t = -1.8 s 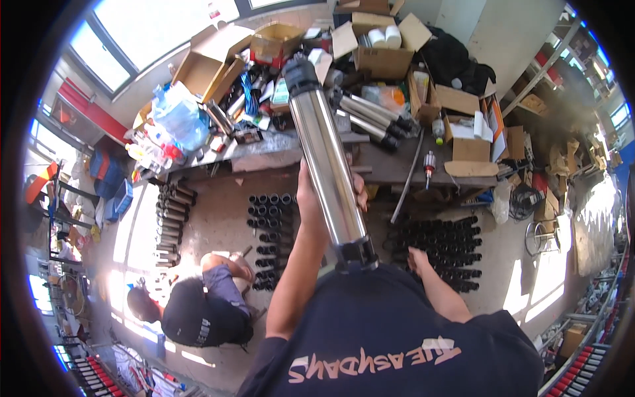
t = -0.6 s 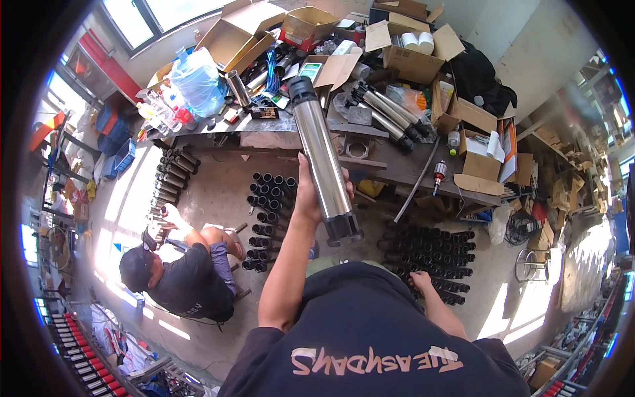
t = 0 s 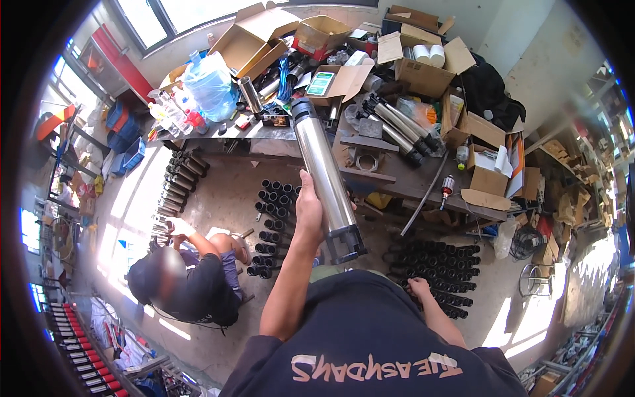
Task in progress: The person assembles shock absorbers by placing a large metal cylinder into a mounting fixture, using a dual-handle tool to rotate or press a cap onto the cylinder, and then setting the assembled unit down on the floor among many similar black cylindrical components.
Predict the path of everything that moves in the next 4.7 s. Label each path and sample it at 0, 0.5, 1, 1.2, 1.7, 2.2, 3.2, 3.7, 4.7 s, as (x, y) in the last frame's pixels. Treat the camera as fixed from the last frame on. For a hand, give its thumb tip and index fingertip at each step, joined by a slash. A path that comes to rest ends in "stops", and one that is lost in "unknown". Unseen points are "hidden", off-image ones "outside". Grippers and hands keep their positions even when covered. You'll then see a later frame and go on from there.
steel cylinder with black end caps: (326, 179) (328, 171) (340, 175) (346, 176) (341, 181) (347, 180) (355, 173) (361, 183) (343, 156)
long metal bar: (425, 195) (425, 195) (425, 195) (425, 195) (425, 195) (425, 195) (425, 195) (435, 197) (412, 207)
left hand: (300, 173)/(336, 178) (303, 164)/(344, 170) (322, 170)/(362, 162) (322, 164)/(361, 167) (323, 164)/(359, 171) (331, 164)/(364, 168) (339, 155)/(370, 165) (348, 167)/(376, 178) (322, 148)/(355, 165)

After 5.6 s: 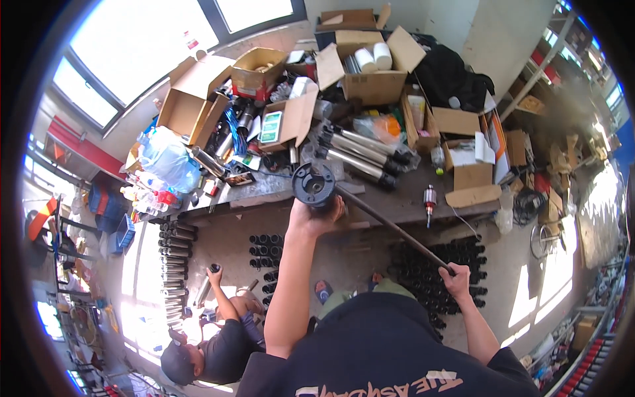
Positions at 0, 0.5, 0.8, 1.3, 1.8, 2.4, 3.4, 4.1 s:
steel cylinder with black end caps: (317, 194) (321, 177) (319, 169) (350, 204) (328, 224) (321, 225) (317, 229) (327, 224)
long metal bar: (393, 227) (376, 163) (403, 160) (419, 229) (407, 226) (408, 231) (408, 231) (408, 218)
left hand: (312, 181)/(333, 187) (312, 173)/(328, 171) (318, 169)/(330, 171) (339, 221)/(348, 195) (316, 227)/(345, 210) (306, 223)/(327, 215) (295, 223)/(333, 225) (324, 261)/(343, 246)
right hand: (442, 267)/(451, 274) (448, 162)/(452, 170) (463, 159)/(465, 166) (419, 256)/(417, 273) (403, 244)/(401, 248) (417, 279)/(420, 279) (405, 290)/(409, 290) (394, 259)/(394, 256)

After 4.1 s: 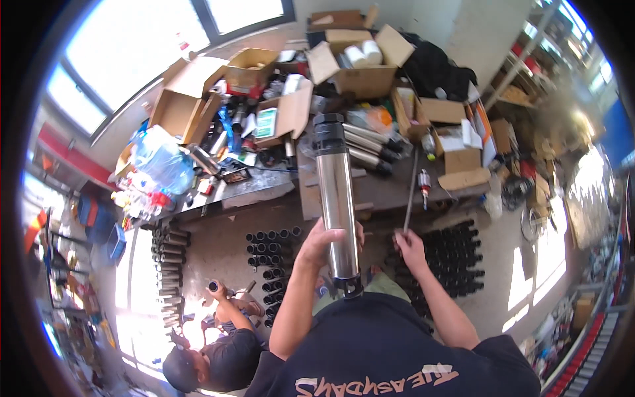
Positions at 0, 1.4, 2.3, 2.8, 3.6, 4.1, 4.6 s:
steel cylinder with black end caps: (337, 203) (398, 306) hidden hidden hidden hidden hidden
steel cylinder with black end caps: (299, 235) (309, 247) (309, 178) (334, 168) (353, 157) (339, 172) (331, 178)
long metal bar: (411, 194) hidden (430, 234) (417, 227) (211, 232) (359, 114) (340, 179)
left hand: (342, 234)/(356, 221) (306, 253)/(304, 254) (306, 162)/(293, 157) (346, 174)/(344, 149) (370, 157)/(351, 143) (359, 158)/(338, 148) (312, 227)/(290, 217)
right hand: (397, 239)/(397, 237) (437, 258)/(440, 260) (435, 282)/(438, 292) (431, 289)/(435, 298) (251, 263)/(226, 269) (434, 129)/(434, 131) (397, 251)/(408, 266)

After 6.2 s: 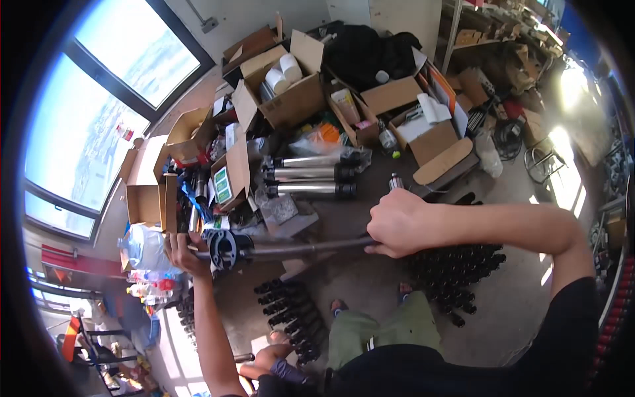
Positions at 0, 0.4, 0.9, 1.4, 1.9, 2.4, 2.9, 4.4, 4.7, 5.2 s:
steel cylinder with black end caps: (253, 248) (244, 253) (272, 242) (261, 249) (259, 254) (259, 252) (269, 238) (266, 237) (263, 236) (273, 242)
long metal bar: (293, 248) (255, 275) (249, 248) (231, 235) (218, 193) (238, 200) (231, 206) (335, 250) (355, 256) (280, 325)
left hand: (190, 231)/(191, 239) (196, 204)/(193, 206) (250, 166)/(226, 140) (234, 311)/(229, 304) (199, 275)/(192, 280) (173, 259)/(168, 260) (204, 211)/(198, 208) (286, 247)/(271, 231) (276, 244)/(254, 231) (283, 254)/(265, 232)
right hand: (377, 248)/(390, 235) (327, 346)/(356, 348) (223, 338)/(224, 335) (258, 138)/(257, 134) (264, 110)/(261, 103) (318, 165)/(321, 156) (382, 181)/(395, 167) (378, 374)/(391, 378) (332, 391)/outside (239, 360)/(236, 366)

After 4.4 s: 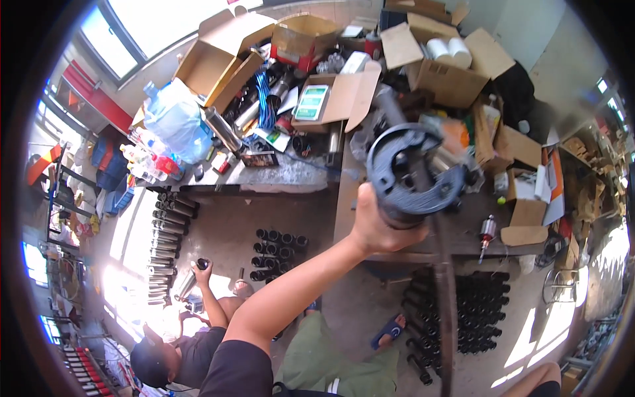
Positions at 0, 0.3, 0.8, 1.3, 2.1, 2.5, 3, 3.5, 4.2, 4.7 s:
steel cylinder with black end caps: (407, 194) (304, 199) (254, 181) (404, 194) (397, 198) (408, 225) (395, 223) (478, 287) (346, 288) (415, 315)
long metal bar: (442, 258) (467, 279) (317, 307) (349, 253) (380, 120) (437, 139) (345, 109) (462, 177) (467, 282) (464, 272)
left hand: (425, 222)/(422, 191) (434, 213)/(414, 174) (428, 231)/(424, 186) (226, 331)/(248, 331) (295, 183)/(265, 173) (303, 138)/(280, 133) (316, 93)/(296, 81) (423, 246)/(440, 235) (351, 286)/(348, 290) (371, 274)/(428, 288)
right hand: outside outside (226, 330)/(214, 332) (409, 252)/(432, 238) (513, 85)/(511, 79) (550, 163)/(550, 149) (567, 224)/(577, 207) (559, 210)/(563, 214) (467, 333)/(465, 340) (443, 315)/(443, 326)

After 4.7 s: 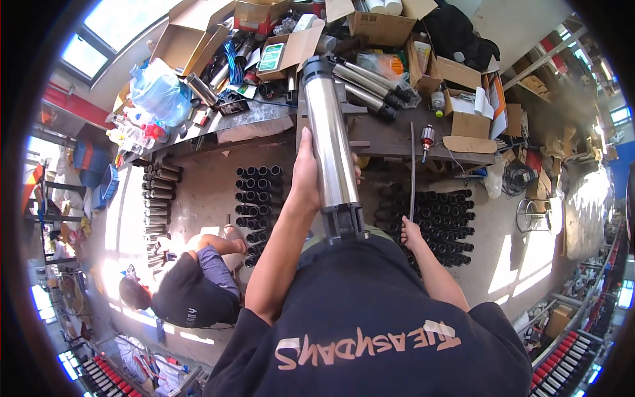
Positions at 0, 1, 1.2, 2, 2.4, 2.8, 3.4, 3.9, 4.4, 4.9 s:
steel cylinder with black end caps: (331, 147) (323, 137) (319, 138) (310, 119) (372, 220) (371, 245) (382, 239) (376, 255) hidden hidden
steel cylinder with black end caps: hidden hidden hidden hidden hidden hidden (267, 255) (271, 257) (282, 246) (304, 96)
long metal bar: (413, 174) (411, 181) (412, 176) (406, 153) (405, 136) (405, 136) (405, 136) (375, 181) (397, 148) (439, 190)
left hand: (304, 131)/(346, 141) (304, 129)/(337, 140) (295, 126)/(335, 135) (315, 142)/(332, 132) (347, 238)/(356, 213) (290, 245)/(286, 239) (277, 265)/(270, 264) (275, 268)/(264, 268) (278, 300)/(271, 291) (308, 82)/(297, 75)
right hand: (403, 216)/(405, 226) (400, 225)/(397, 232) (402, 220)/(399, 227) (397, 176)/(407, 179) (390, 230)/(402, 204) (372, 253)/(382, 259) (396, 244)/(398, 250) (432, 189)/(429, 190) (410, 194)/(409, 204) (418, 237)/(418, 248)

